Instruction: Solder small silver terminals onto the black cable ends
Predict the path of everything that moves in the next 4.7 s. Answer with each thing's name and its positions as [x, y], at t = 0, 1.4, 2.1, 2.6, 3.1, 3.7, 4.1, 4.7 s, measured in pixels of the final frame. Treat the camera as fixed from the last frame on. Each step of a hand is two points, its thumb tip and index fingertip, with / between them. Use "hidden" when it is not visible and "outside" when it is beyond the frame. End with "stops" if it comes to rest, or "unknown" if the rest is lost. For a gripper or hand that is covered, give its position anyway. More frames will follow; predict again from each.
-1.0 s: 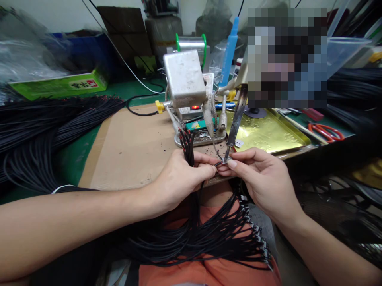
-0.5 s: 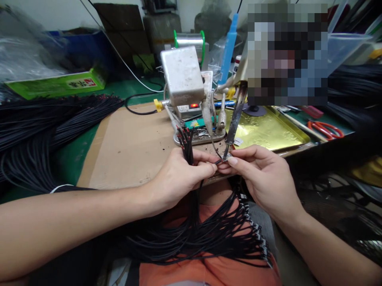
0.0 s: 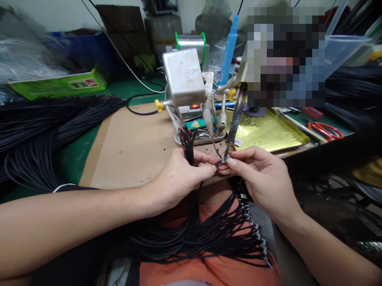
bundle of black cables: [189, 151] [190, 152] [190, 152] [190, 152] [191, 152] [202, 171] [215, 182] [203, 181]
black cable with silver terminal: [222, 162] [224, 163] [223, 162] [224, 162] [224, 163] [251, 186] hidden hidden
left hand: [217, 171]/[224, 167] [227, 169]/[222, 166] [229, 170]/[222, 166] [229, 171]/[223, 166] [233, 174]/[225, 169] [240, 191]/[232, 182] [243, 224]/[244, 192] [237, 186]/[236, 189]
right hand: [230, 161]/[232, 156] [229, 164]/[233, 160] [229, 165]/[234, 161] [230, 166]/[235, 162] [228, 167]/[232, 163] [249, 179]/[250, 172] [223, 200]/[221, 195] [238, 178]/[239, 182]

